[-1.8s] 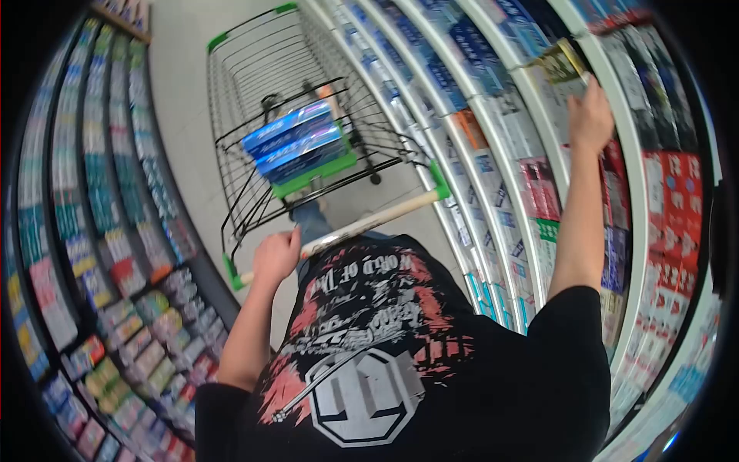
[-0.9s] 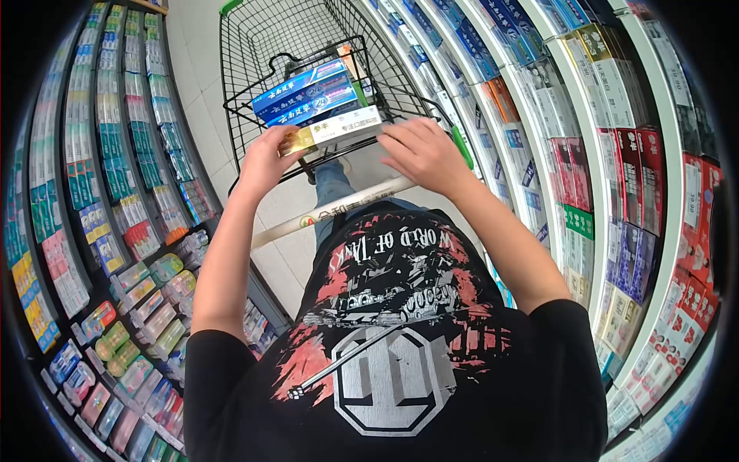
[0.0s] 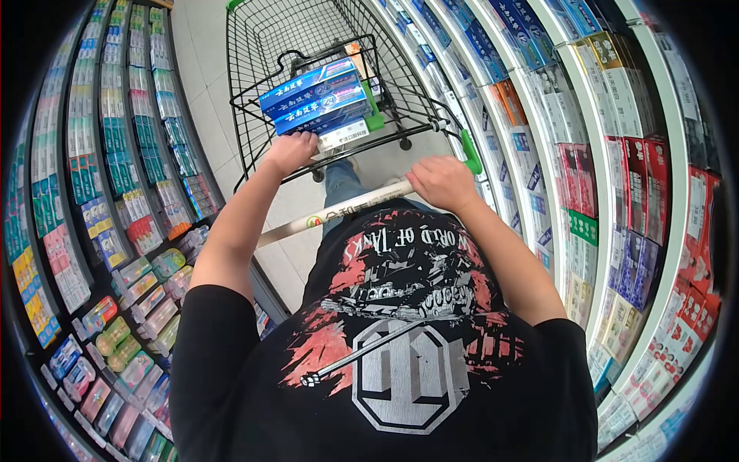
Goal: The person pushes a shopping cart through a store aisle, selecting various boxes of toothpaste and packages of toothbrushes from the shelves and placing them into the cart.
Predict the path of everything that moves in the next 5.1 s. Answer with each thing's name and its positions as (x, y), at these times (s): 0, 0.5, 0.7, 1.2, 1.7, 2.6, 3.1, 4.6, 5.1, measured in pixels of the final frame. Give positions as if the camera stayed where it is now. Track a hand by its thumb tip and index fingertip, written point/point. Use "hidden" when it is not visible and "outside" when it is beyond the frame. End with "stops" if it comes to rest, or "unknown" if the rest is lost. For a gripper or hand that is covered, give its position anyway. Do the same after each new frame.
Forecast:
red toothpaste box: (655, 177) (655, 177) (655, 177) (655, 177) (655, 177) (656, 177) (646, 175) (337, 138) (337, 135)
left hand: (308, 160)/(309, 141) (319, 152)/(320, 139) (318, 155)/(318, 140) (307, 156)/(285, 153) (302, 153)/(292, 155) (313, 176)/(296, 167) (310, 173)/(295, 163) (307, 154)/(306, 135) (311, 155)/(309, 137)
right hand: (408, 176)/(424, 179) (408, 174)/(422, 177) (408, 174)/(422, 177) (410, 174)/(424, 178) (408, 178)/(423, 182) (643, 204)/(665, 207) (624, 208)/(652, 199) (404, 156)/(420, 160) (404, 154)/(420, 160)

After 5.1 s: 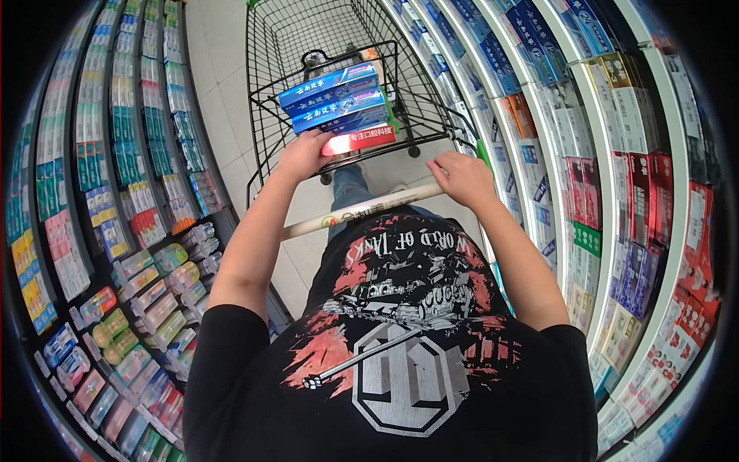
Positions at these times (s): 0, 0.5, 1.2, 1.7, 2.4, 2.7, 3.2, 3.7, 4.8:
wire shopping cart with green trim: (338, 98) (340, 96) (350, 83) (341, 91) (341, 91) (341, 91) (341, 91) (341, 90) (344, 96)
red toothpaste box: (358, 140) (347, 104) (347, 93) (336, 95) stops
purple toothpaste box: (648, 277) (648, 277) (648, 277) (648, 277) (643, 269) (511, 205) (379, 135) (361, 123) (357, 141)
left hand: (332, 159)/(331, 140) (322, 130)/(314, 107) (328, 123)/(324, 97) (361, 178)/(356, 163) (360, 178)/(354, 161) (405, 204)/(403, 161) (357, 164)/(345, 134) (333, 146)/(331, 122) (337, 158)/(339, 136)
right hand: (430, 165)/(444, 171) (432, 163)/(444, 170) (439, 165)/(445, 174) (633, 246)/(654, 252) (626, 282)/(652, 281) (528, 225)/(540, 197) (421, 162)/(419, 134) (421, 173)/(433, 172) (423, 171)/(436, 176)

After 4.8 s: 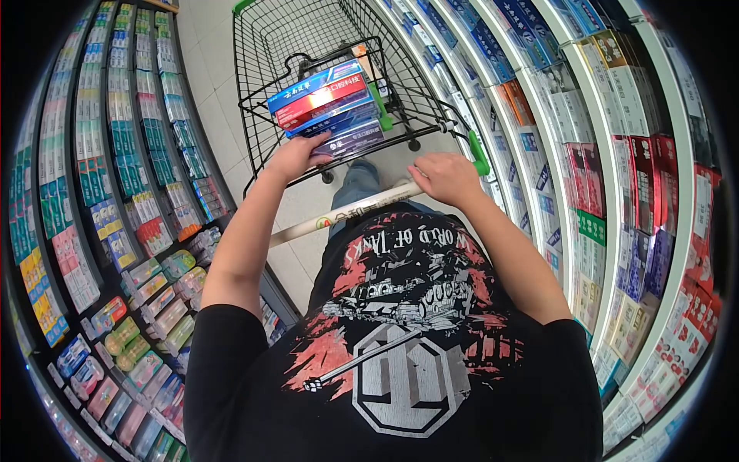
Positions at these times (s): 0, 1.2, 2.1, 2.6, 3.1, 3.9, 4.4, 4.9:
wire shopping cart with green trim: (329, 98) (374, 87) (354, 85) (344, 84) (338, 84) (321, 80) (321, 80) (317, 70)
large cream toothpaste multipack: (636, 337) (636, 337) (635, 327) (632, 324) (623, 329) (494, 219) (405, 134) (432, 67)
left hand: (328, 160)/(330, 137) (392, 184)/(395, 157) (389, 192)/(392, 182) (390, 193)/(392, 182) (388, 192)/(389, 182) (465, 245)/(490, 164) (344, 123)/(346, 115) (321, 197)/(309, 210)
right hand: (412, 169)/(426, 173) (514, 180)/(522, 172) (628, 328)/(641, 334) (625, 328)/(638, 341) (614, 342)/(628, 348) (509, 245)/(532, 215) (463, 171)/(469, 119) (462, 65)/(472, 61)

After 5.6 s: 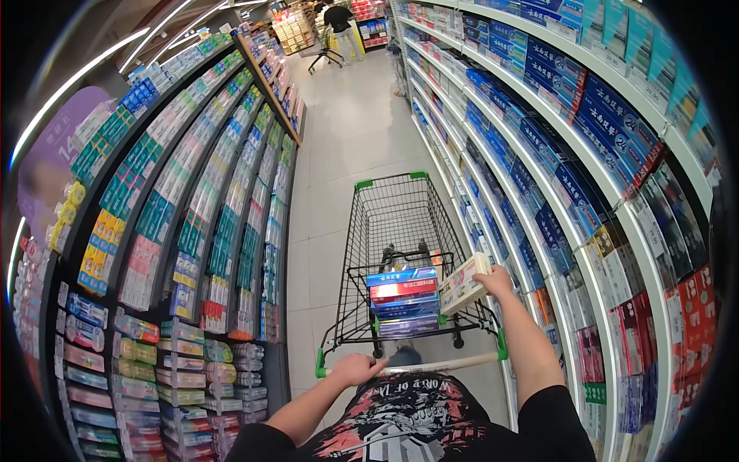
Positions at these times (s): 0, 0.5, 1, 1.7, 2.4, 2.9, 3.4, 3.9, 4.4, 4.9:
wire shopping cart with green trim: (402, 266) (402, 265) (402, 265) (407, 274) (415, 307) (424, 345) (438, 379) (446, 401) (450, 411) (452, 413)
large cream toothpaste multipack: (464, 284) (461, 285) (462, 286) (510, 408) stops
left hand: (386, 362)/(371, 372) (387, 362)/(372, 371) (386, 363)/(372, 372) (389, 365)/(374, 374) (396, 406)/(385, 411) (398, 442)/(388, 443) outside outside outside outside
right hand: (474, 279)/(484, 274) (467, 281)/(480, 274) (471, 279)/(488, 269) (466, 338)/(472, 345) (480, 379)/(487, 382) (487, 417)/(491, 415) (495, 440)/(493, 437) outside unknown

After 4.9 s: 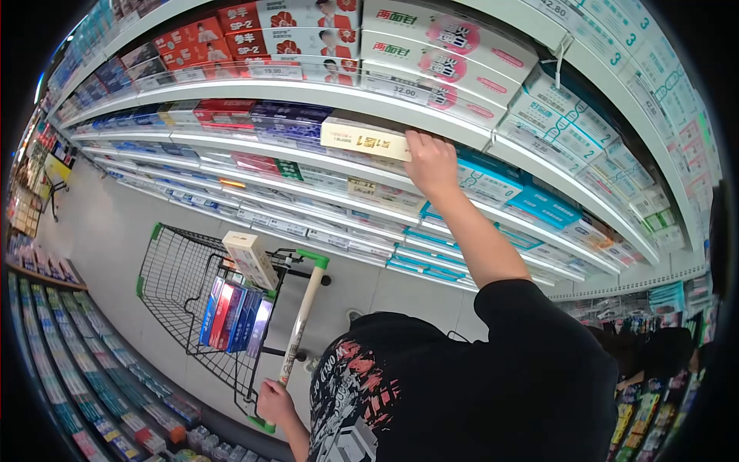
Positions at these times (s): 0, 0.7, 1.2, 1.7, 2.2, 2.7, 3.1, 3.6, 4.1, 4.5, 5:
wire shopping cart with green trim: (222, 306) (217, 310) (217, 310) (219, 314) (219, 315) (220, 316) (219, 315) (220, 305) (223, 304) (228, 314) (238, 333)
large cream toothpaste multipack: (367, 140) (296, 333) (233, 405) (218, 379) (227, 363) (226, 361) (223, 363) (303, 431) stops
left hand: (265, 381)/(272, 391) (288, 385)/(247, 368) (219, 426)/(213, 422) (207, 382)/(207, 390) (215, 366)/(216, 373) (213, 361)/(212, 368) (199, 366)/(202, 378) (268, 389)/(280, 400) (268, 388)/(284, 403) (275, 399)/(287, 415) (289, 409)/(301, 419)
right hand: (413, 154)/(410, 141) (317, 301)/(301, 300) (278, 325)/(266, 313) (290, 327)/(298, 317) (292, 326)/(300, 317) (294, 324)/(301, 316) (295, 324)/(304, 316) (321, 294)/(319, 295) (318, 297)/(317, 299) (326, 314)/(324, 313) (342, 327)/(340, 323)

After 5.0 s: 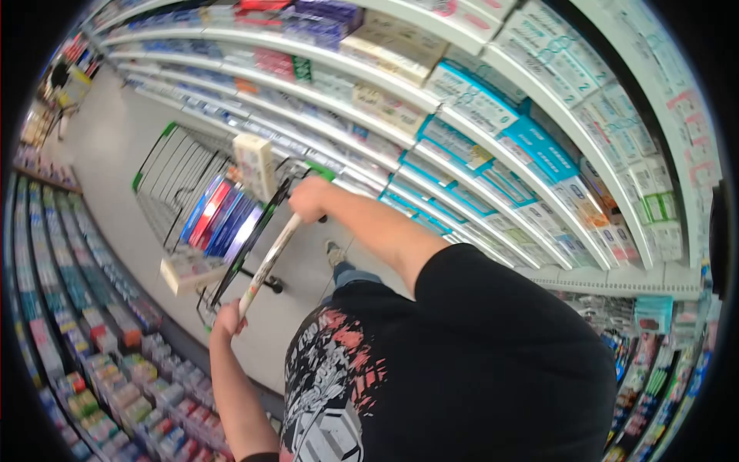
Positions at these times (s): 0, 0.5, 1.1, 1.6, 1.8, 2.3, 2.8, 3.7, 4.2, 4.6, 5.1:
wire shopping cart with green trim: (211, 208) (225, 234) (256, 255) (261, 271) (261, 276) (266, 278) (260, 277) (267, 268) stops
turquoise and white toothpaste box: (473, 98) (473, 98) (473, 98) (464, 87) (470, 79) (363, 219) (288, 303) (288, 296) (293, 285) (293, 285) (294, 293)
left hand: (236, 298)/(246, 315) (256, 323)/(266, 342) (294, 353)/(298, 365) (310, 365)/(312, 376) (310, 367)/(314, 379) (311, 369)/(316, 379) (312, 370)/(316, 379) (279, 339)/(273, 339) (276, 305)/(294, 317) (276, 308)/(293, 322) (310, 366)/(305, 366)
right hand: (311, 215)/(310, 212) (334, 235)/(332, 232) (391, 251)/(395, 239) (472, 96)/(486, 76) (472, 88)/(488, 69) (384, 225)/(369, 207) (304, 302)/(284, 294) (305, 259)/(306, 240) (307, 280)/(316, 270) (305, 274)/(322, 266) (380, 228)/(386, 229)

